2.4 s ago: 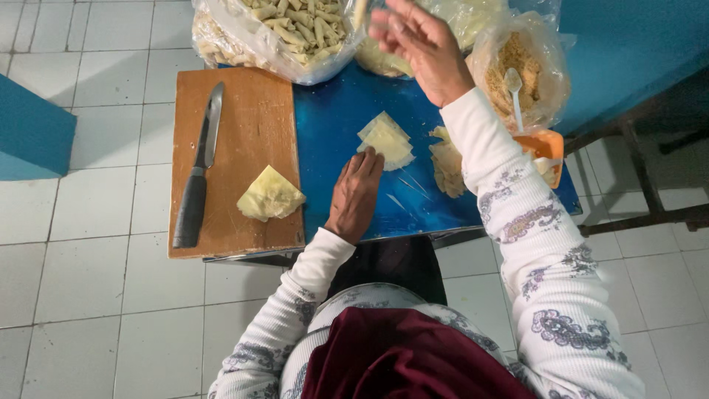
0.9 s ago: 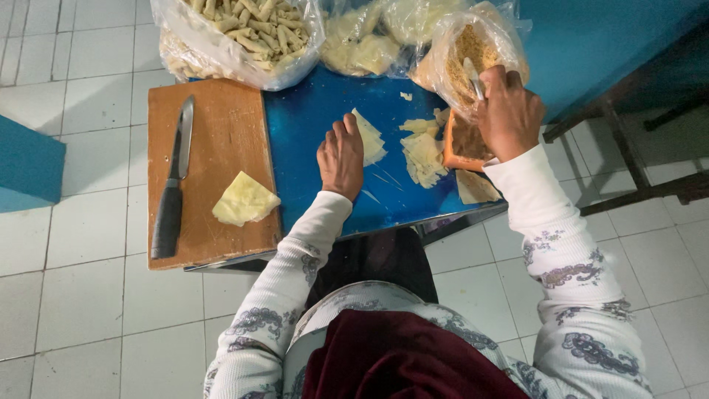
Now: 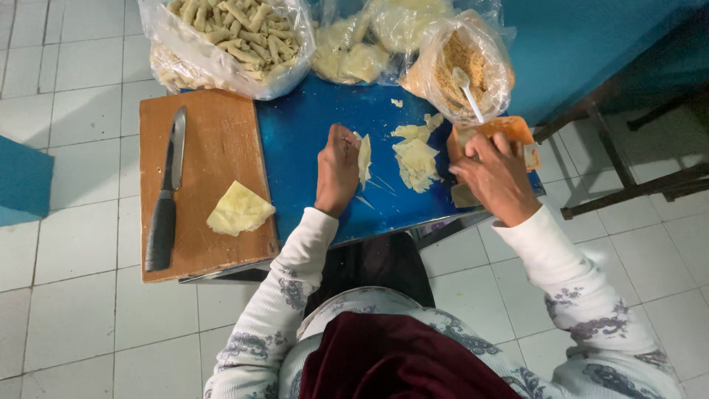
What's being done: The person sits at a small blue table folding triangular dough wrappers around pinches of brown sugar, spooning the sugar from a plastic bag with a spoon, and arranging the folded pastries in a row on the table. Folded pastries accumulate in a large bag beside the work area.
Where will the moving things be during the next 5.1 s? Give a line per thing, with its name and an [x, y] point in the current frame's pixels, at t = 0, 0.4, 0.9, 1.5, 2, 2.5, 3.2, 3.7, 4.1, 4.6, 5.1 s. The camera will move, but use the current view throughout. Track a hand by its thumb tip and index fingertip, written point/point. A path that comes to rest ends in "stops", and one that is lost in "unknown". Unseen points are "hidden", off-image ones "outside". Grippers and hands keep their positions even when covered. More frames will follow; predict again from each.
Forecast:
white plastic sugar spoon: [469, 94] [466, 90] [483, 103] [479, 101] [367, 193] [360, 199] [478, 73] [469, 81] stops
thin dough wrapper: [363, 158] [381, 163] [353, 187] [346, 190] [348, 192] stops
left hand: [357, 141]/[351, 138] [371, 141]/[366, 138] [333, 174]/[330, 170] [330, 201]/[315, 176] [328, 201]/[322, 186] [331, 199]/[324, 180] [341, 206]/[335, 184] [348, 215]/[340, 187] [349, 217]/[342, 189] [342, 197]/[343, 197] [346, 200]/[344, 195]
right hand: [453, 176]/[455, 172] [467, 113]/[480, 94] [502, 113]/[499, 108] [507, 114]/[498, 104] [394, 200]/[383, 192] [395, 207]/[381, 198] [497, 88]/[489, 77] [380, 206]/[382, 195] [366, 212]/[362, 197] [363, 189]/[365, 181] [358, 197]/[358, 188]

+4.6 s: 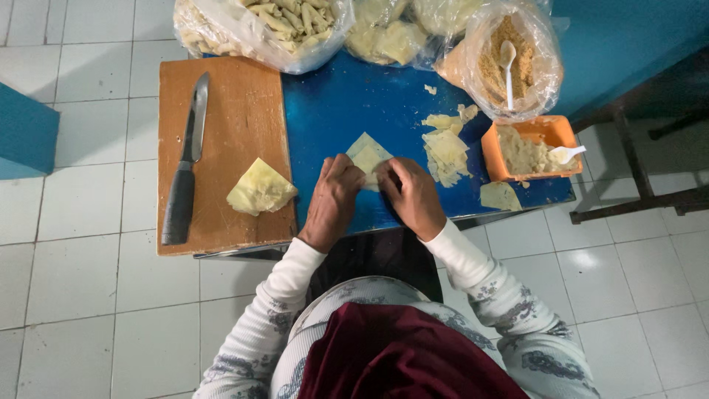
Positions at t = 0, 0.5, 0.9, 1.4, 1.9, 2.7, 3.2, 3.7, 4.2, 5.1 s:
white plastic sugar spoon: [508, 72] [508, 72] [508, 72] [508, 72] [508, 72] [508, 72] [508, 67] [522, 78] [518, 95] [529, 83]
thin dough wrapper: [371, 177] [369, 182] [370, 178] [369, 170] [370, 157] hidden hidden hidden hidden hidden
thin dough wrapper: [369, 166] [369, 166] [369, 166] [369, 166] [369, 166] [376, 160] [391, 187] [376, 193] [363, 194] [360, 195]
thin dough wrapper: [368, 152] [368, 152] [368, 152] [368, 152] hidden hidden [387, 161] [365, 167] stops
left hand: [359, 183]/[360, 183] [364, 187]/[362, 181] [363, 172]/[361, 173] [345, 168]/[346, 154] [354, 170]/[345, 154] [361, 154]/[356, 151] [372, 166]/[370, 167] [354, 178]/[352, 176] [350, 197]/[339, 172] [335, 201]/[325, 177]
right hand: [382, 176]/[385, 169] [376, 184]/[377, 175] [376, 177]/[378, 171] [383, 182]/[376, 165] [387, 154]/[366, 122] [413, 8]/outside [506, 98]/[522, 97] [541, 101]/[544, 102] [540, 105]/[538, 103] [554, 99]/[553, 93]

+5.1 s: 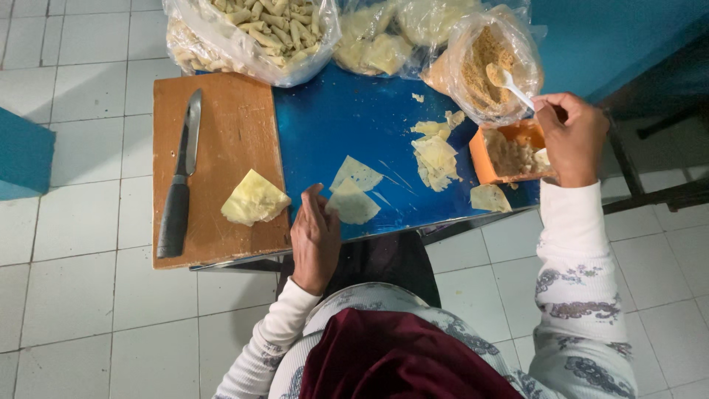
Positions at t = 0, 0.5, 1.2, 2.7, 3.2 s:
white plastic sugar spoon: [514, 89] [382, 197] [378, 211] [501, 84] [501, 84]
left hand: [330, 209]/[319, 186] [331, 210]/[316, 186] [338, 213]/[326, 188] [353, 228]/[344, 203] [346, 215]/[347, 207]
right hand: [539, 103]/[537, 97] [413, 200]/[406, 196] [413, 220]/[406, 212] [373, 217]/[365, 205] [363, 200]/[365, 194]

